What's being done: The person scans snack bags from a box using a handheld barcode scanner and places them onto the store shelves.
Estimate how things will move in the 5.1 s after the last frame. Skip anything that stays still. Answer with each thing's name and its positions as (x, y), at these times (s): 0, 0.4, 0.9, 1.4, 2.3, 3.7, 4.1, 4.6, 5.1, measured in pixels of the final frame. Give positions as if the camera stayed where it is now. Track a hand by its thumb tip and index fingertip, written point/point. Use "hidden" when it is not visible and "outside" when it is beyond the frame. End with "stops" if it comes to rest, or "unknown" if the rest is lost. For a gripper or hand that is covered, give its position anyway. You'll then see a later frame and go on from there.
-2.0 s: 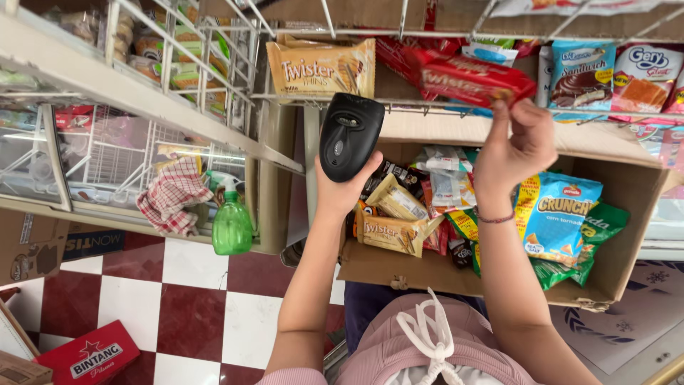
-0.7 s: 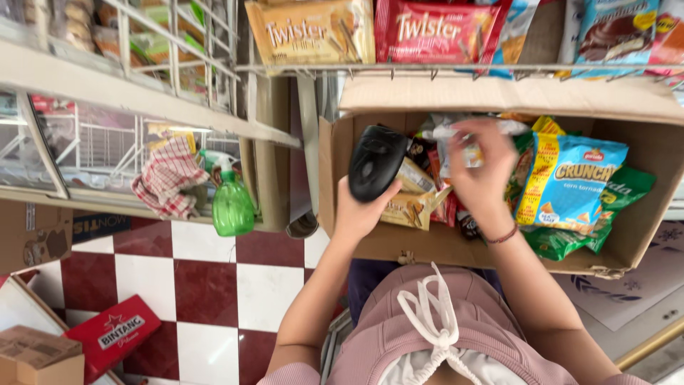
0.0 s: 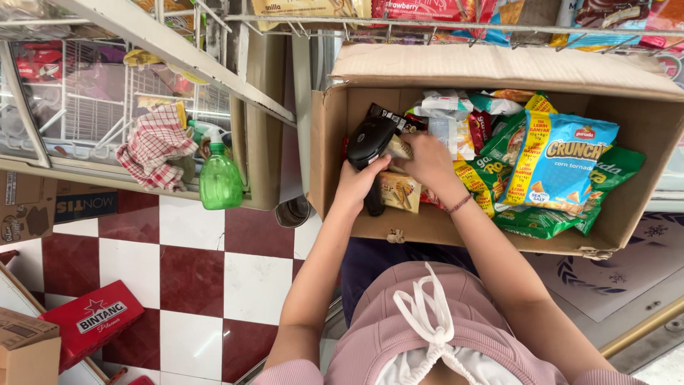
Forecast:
black handheld barcode scanner: (370, 144) (367, 156) (374, 157) (424, 192) (376, 172) (343, 171) (318, 164) (282, 113) (256, 61)
yellow Twister snack pack: (399, 149) (419, 158) (433, 138) (447, 134) (427, 124) (395, 126) (363, 115) (338, 53) (293, 0)
left hand: (387, 160)/(383, 158) (378, 180)/(389, 158) (392, 180)/(401, 144) (442, 217)/(436, 197) (403, 200)/(399, 174) (371, 194)/(339, 137) (348, 187)/(312, 129) (315, 138)/(286, 83) (288, 81)/(217, 10)
right hand: (394, 165)/(402, 143) (416, 156)/(416, 132) (440, 165)/(439, 146) (457, 160)/(458, 143) (449, 173)/(464, 141) (447, 124)/(449, 104) (404, 129)/(415, 100) (385, 71)/(403, 56) (342, 18)/outside

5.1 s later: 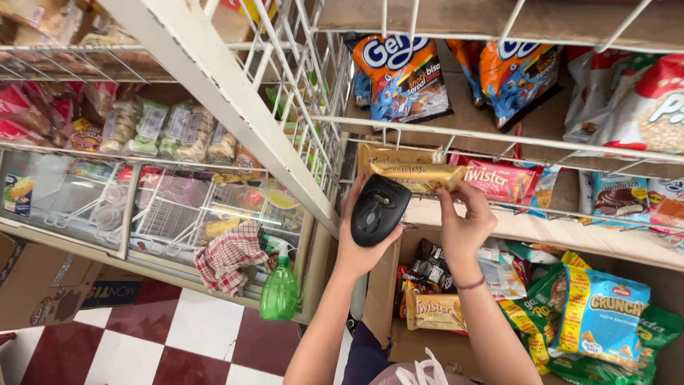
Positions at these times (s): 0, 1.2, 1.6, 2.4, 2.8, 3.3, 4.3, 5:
black handheld barcode scanner: (379, 210) (384, 203) (387, 202) (392, 216) (443, 281) (436, 278) (442, 314) (478, 346)
yellow Twister snack pack: (415, 176) (403, 169) (405, 170) (421, 171) stops
yellow Twister snack pack: (436, 311) (436, 311) (436, 311) (436, 311) (436, 311) (445, 313) (480, 290) (528, 300)
left hand: (401, 228)/(362, 173) (401, 222)/(392, 200) (403, 221)/(394, 198) (409, 233)/(379, 192) (454, 306)/(445, 289) (445, 303)/(440, 293) (466, 352)/(458, 325) (493, 374)/(482, 351)
right hand: (441, 190)/(453, 181) (433, 188)/(452, 160) (433, 190)/(460, 161) (448, 202)/(459, 186) (469, 272)/(475, 256) (464, 320)/(478, 286) (505, 331)/(518, 317) (568, 329)/(561, 310)

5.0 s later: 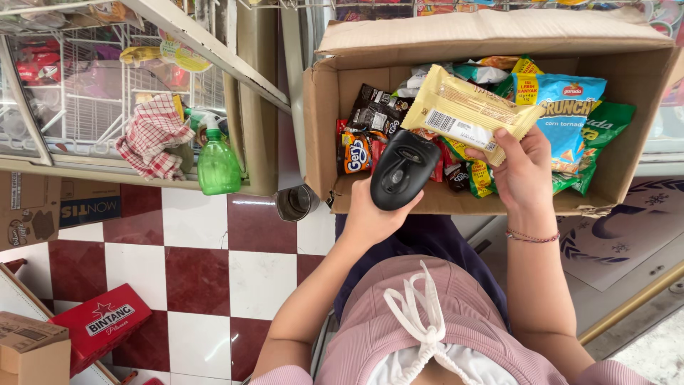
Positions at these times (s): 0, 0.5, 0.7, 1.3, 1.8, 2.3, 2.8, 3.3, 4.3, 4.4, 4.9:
black handheld barcode scanner: (404, 170) (419, 166) (438, 175) (366, 129) (326, 83) outside outside outside stops
yellow Twister snack pack: (468, 114) (468, 110) (437, 102) (427, 110) (372, 52) outside outside outside outside stops
left hand: (419, 193)/(410, 174) (436, 188)/(423, 162) (453, 201)/(443, 151) (392, 158)/(383, 131) (358, 105)/(314, 54) (294, 9)/outside (284, 10)/outside (284, 22)/outside (284, 11)/outside stops
right hand: (501, 128)/(497, 110) (489, 134)/(498, 112) (448, 152)/(455, 137) (461, 113)/(467, 82) (401, 68)/(410, 43) outside outside outside outside outside outside

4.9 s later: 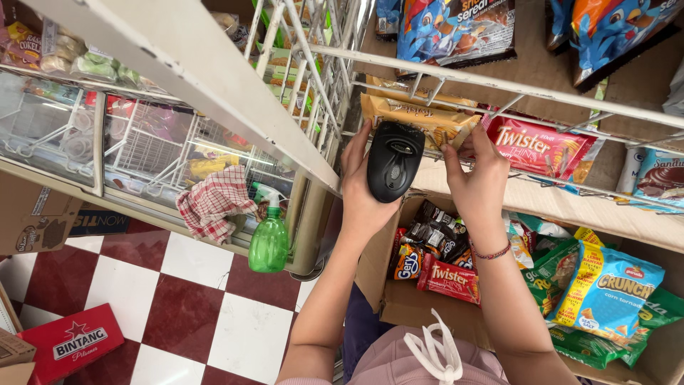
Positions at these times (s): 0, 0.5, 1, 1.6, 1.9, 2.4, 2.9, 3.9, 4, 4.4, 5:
black handheld barcode scanner: (393, 160) (395, 163) (388, 177) (398, 158) (390, 150) (396, 165) (424, 243) (436, 235) (435, 237) (432, 238) (431, 257)
yellow Twister snack pack: (420, 121) (419, 124) (418, 140) (427, 125) (422, 124) (424, 131) (424, 143) stops
black and orange Gery snack bag: (436, 230) (436, 230) (436, 230) (436, 230) (436, 230) (436, 230) (436, 230) (436, 230) (436, 230) (462, 241) (524, 305)
left hand: (404, 173)/(389, 138) (402, 176)/(388, 141) (406, 189)/(392, 159) (414, 179)/(401, 146) (405, 168)/(385, 133) (412, 180)/(397, 148) (435, 264)/(426, 233) (447, 259)/(440, 247) (448, 260)/(441, 247) (445, 260)/(436, 243) (451, 287)/(451, 255)
right hand: (449, 147)/(467, 127) (447, 148)/(460, 141) (449, 155)/(483, 114) (454, 137)/(465, 131) (448, 139)/(462, 138) (451, 146)/(469, 141) (465, 202)/(485, 182) (445, 245)/(453, 222) (446, 241)/(452, 223) (450, 247)/(450, 224) (529, 273)/(546, 247)

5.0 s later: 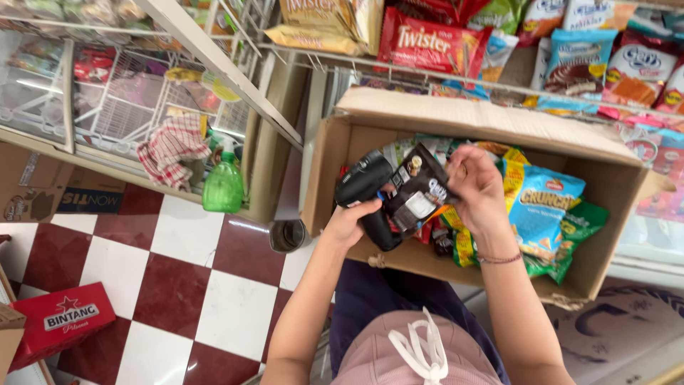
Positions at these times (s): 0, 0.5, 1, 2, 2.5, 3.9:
black handheld barcode scanner: (363, 181) (388, 214) (399, 239) (388, 221) (379, 212) (360, 17)
black and orange Gery snack bag: (417, 189) (456, 178) (440, 172) (425, 164) (376, 142) outside
left hand: (382, 207)/(384, 179) (401, 232)/(391, 206) (409, 263)/(401, 244) (400, 242)/(394, 214) (397, 243)/(372, 159) (389, 54)/outside
right hand: (445, 181)/(458, 152) (454, 185)/(438, 176) (448, 177)/(424, 168) (434, 181)/(419, 173) (415, 187)/(398, 159) outside

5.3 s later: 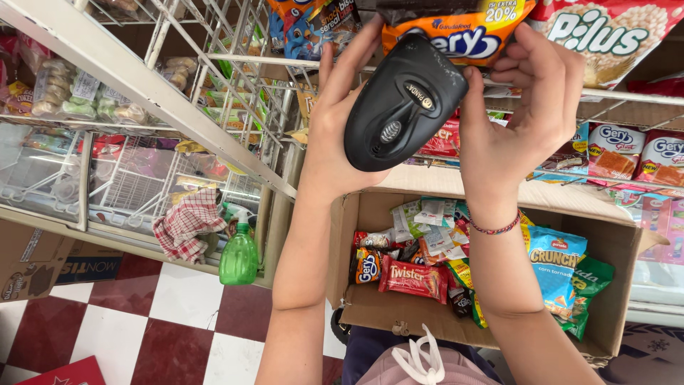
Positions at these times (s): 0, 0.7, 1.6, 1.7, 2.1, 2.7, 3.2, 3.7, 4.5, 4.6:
black handheld barcode scanner: (402, 104) (368, 202) (391, 247) (391, 247) (388, 245) (432, 279) (390, 262) (370, 291) (293, 334) (287, 334)
red Twister snack pack: (414, 279) (414, 279) (414, 279) (414, 279) (410, 292) (432, 263) (443, 274) (409, 271) (164, 354) (160, 354)
left hand: (411, 133)/(408, 80) (387, 221)/(376, 182) (398, 268)/(393, 262) (398, 270)/(392, 263) (396, 267)/(390, 267) (435, 314)/(434, 279) (405, 293)/(404, 253) (385, 316)/(374, 301) (314, 366)/(276, 280) (311, 365)/(266, 285)
right hand: (476, 67)/(514, 36) (482, 170)/(513, 160) (417, 301)/(413, 262) (419, 292)/(418, 261) (421, 281)/(423, 273) (454, 255)/(439, 251) (457, 259)/(451, 240) (447, 253)/(441, 237) (312, 312)/(304, 273) (306, 316)/(295, 278)

